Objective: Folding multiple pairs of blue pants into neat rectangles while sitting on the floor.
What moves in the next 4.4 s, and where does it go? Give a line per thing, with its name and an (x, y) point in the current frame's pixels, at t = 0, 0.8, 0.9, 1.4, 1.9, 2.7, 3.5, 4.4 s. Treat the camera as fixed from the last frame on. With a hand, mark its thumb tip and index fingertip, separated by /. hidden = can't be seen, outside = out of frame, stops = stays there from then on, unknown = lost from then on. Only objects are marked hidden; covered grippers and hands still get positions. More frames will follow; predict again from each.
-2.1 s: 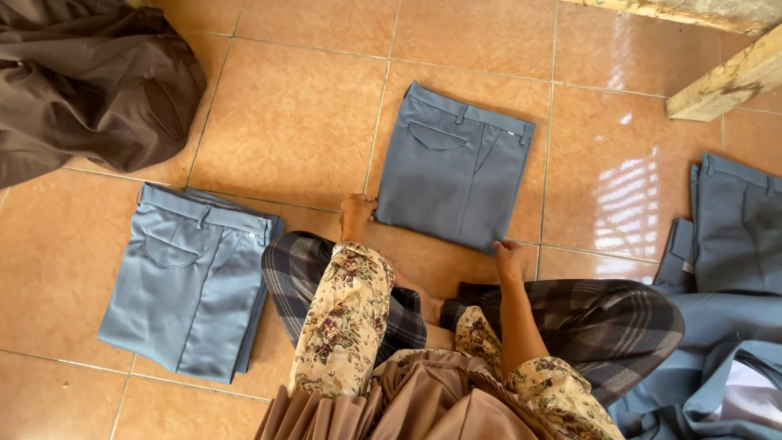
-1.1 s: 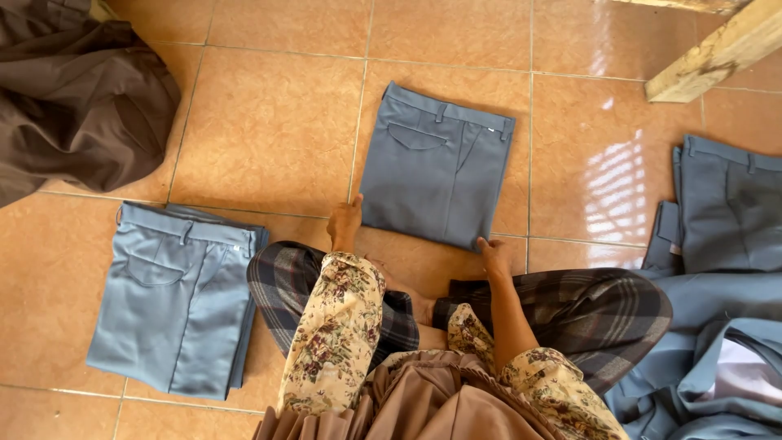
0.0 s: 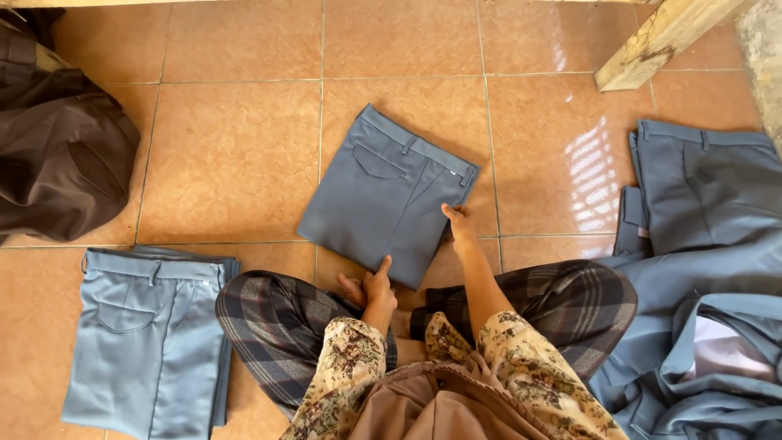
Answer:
folded blue pants: (390, 196) (397, 214) (398, 217) (365, 231) (53, 396) (142, 398) (114, 401) (170, 364)
left hand: (386, 253)/(368, 266) (402, 255)/(380, 247) (402, 253)/(379, 245) (304, 283)/(305, 254) outside outside (178, 391)/(141, 401) (341, 197)/(313, 182)
right hand: (440, 203)/(451, 210) (458, 204)/(471, 203) (467, 206)/(468, 204) (440, 160)/(462, 132) (160, 269)/(176, 225) (233, 306)/(229, 287) (202, 333)/(182, 305) (382, 200)/(392, 169)

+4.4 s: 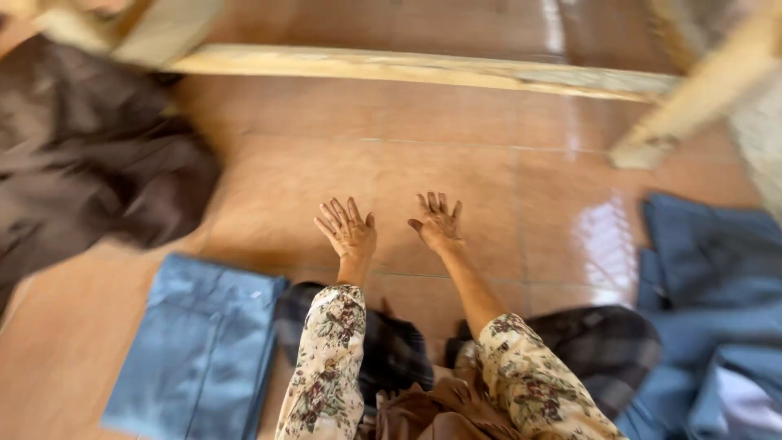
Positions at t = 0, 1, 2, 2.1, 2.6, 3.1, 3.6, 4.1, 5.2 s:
blue pants with pink label: hidden outside outside outside outside outside outside outside (547, 262)
left hand: (370, 214)/(347, 200) (686, 406)/(702, 372) (679, 355)/(678, 322) (681, 348)/(686, 318) (671, 371)/(708, 332) (690, 305)/(687, 300) (734, 278)/(731, 264) (600, 188)/(594, 181) (300, 205)/(302, 197)
right hand: (407, 221)/(419, 195) outside outside outside (700, 411)/(710, 402) outside (781, 333)/outside (744, 348)/(750, 358) (464, 232)/(462, 234)

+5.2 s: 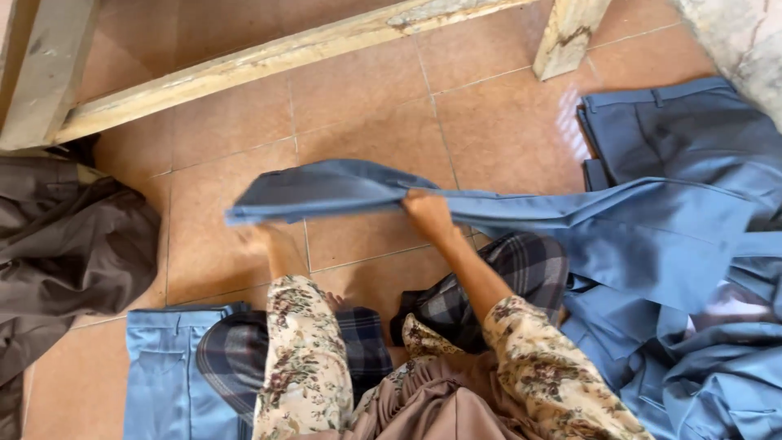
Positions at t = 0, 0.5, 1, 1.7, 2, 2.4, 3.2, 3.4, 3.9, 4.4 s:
blue pants with pink label: (489, 210) (471, 222) (410, 224) (338, 225) (302, 203) (325, 237) (310, 225) (308, 213) (312, 224) (315, 242)
left hand: (244, 220)/(245, 211) (366, 224)/(370, 243) (293, 202)/(298, 212) (198, 219)/(200, 228) (149, 209)/(151, 210) (237, 264)/(221, 270) (341, 240)/(340, 242) (305, 218)/(303, 211) (301, 272)/(301, 269) (376, 260)/(375, 251)
right hand: (411, 202)/(411, 204) (408, 250)/(407, 252) (488, 211)/(483, 212) (483, 207)/(479, 207) (494, 169)/(481, 163) (474, 241)/(470, 241) (500, 192)/(496, 185) (496, 168)/(494, 163) (483, 207)/(477, 201) (406, 237)/(399, 218)

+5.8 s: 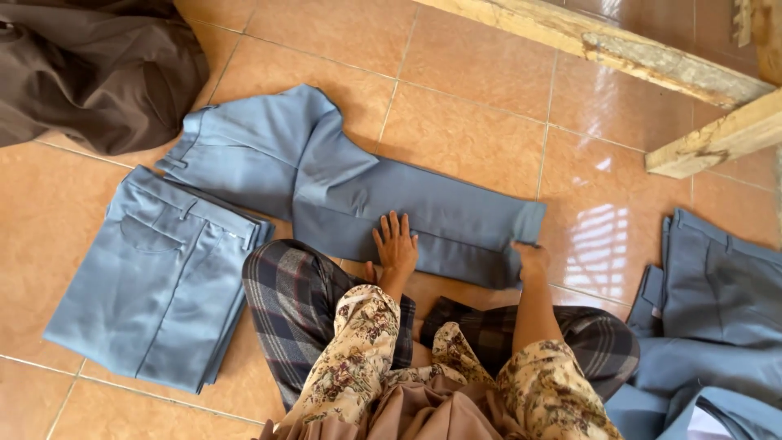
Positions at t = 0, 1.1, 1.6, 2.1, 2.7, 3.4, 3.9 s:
blue pants with pink label: (342, 189) (369, 198) (362, 206) (359, 196) (366, 219) (458, 250) (428, 242)
left hand: (417, 236)/(405, 215) (384, 215)/(379, 196) (365, 225)/(358, 219) (397, 235)/(390, 210) (396, 237)/(386, 218) (497, 278)/(492, 271) (355, 216)/(360, 202)
right hand: (513, 242)/(532, 245) (438, 203)/(454, 180) (460, 230)/(470, 217) (473, 242)/(488, 228) (490, 268)/(518, 262) (560, 225)/(568, 213) (393, 233)/(409, 205)

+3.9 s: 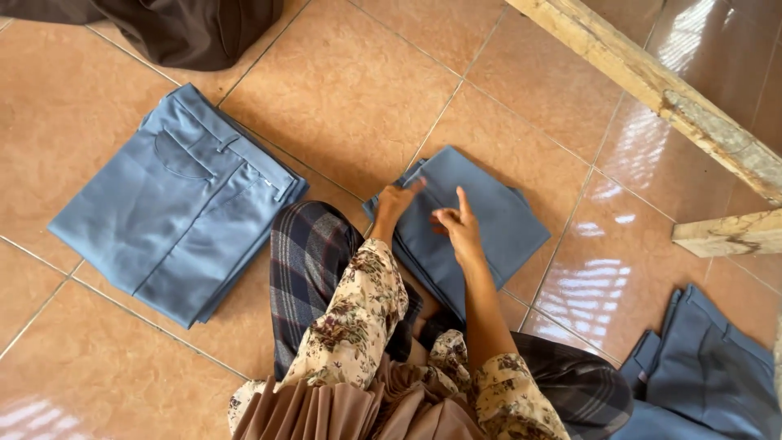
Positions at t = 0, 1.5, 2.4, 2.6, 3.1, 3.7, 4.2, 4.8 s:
blue pants with pink label: (464, 232) (452, 154) (463, 176) (464, 172) (464, 167) (459, 174) (467, 172) (457, 188)
left hand: (403, 185)/(412, 173) (538, 116)/(514, 95) (375, 175)/(369, 165) (374, 170)/(362, 164) (368, 177)/(361, 180) (361, 176)/(357, 181) (439, 222)/(429, 235) (451, 239)/(429, 234)
right hand: (442, 213)/(464, 191) (461, 252)/(470, 238) (492, 251)/(497, 251) (490, 255)/(494, 255) (487, 260)/(492, 261) (503, 230)/(502, 234) (478, 240)/(487, 250) (503, 221)/(501, 236)

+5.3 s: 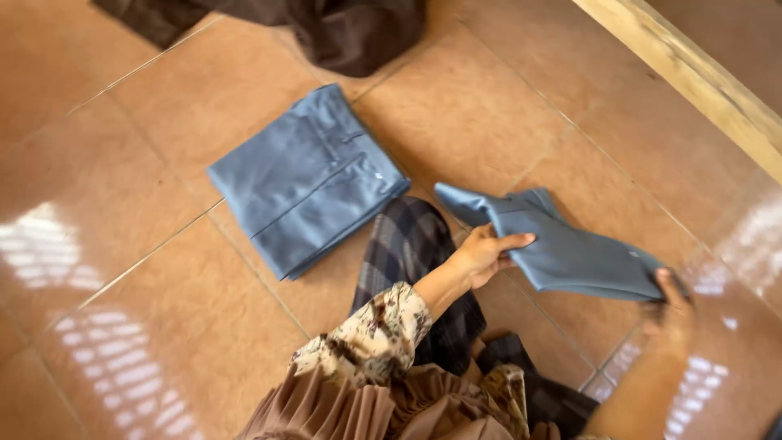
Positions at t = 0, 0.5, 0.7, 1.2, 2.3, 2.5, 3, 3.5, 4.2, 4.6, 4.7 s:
blue pants with pink label: (568, 251) (355, 112) (248, 140) (276, 173) (299, 178) (299, 178) (299, 178) hidden hidden hidden hidden
left hand: (526, 240)/(522, 230) (239, 147)/(247, 122) (213, 215)/(200, 197) (244, 240)/(225, 232) (402, 159)/(378, 122) (483, 173)/(470, 132) (625, 246)/(637, 202) outside outside outside outside
right hand: (651, 290)/(664, 273) (493, 96)/(515, 58) (359, 136)/(377, 108) (371, 183)/(380, 160) (427, 174)/(439, 140) (505, 194)/(527, 165) (651, 280)/(693, 268) outside outside outside outside

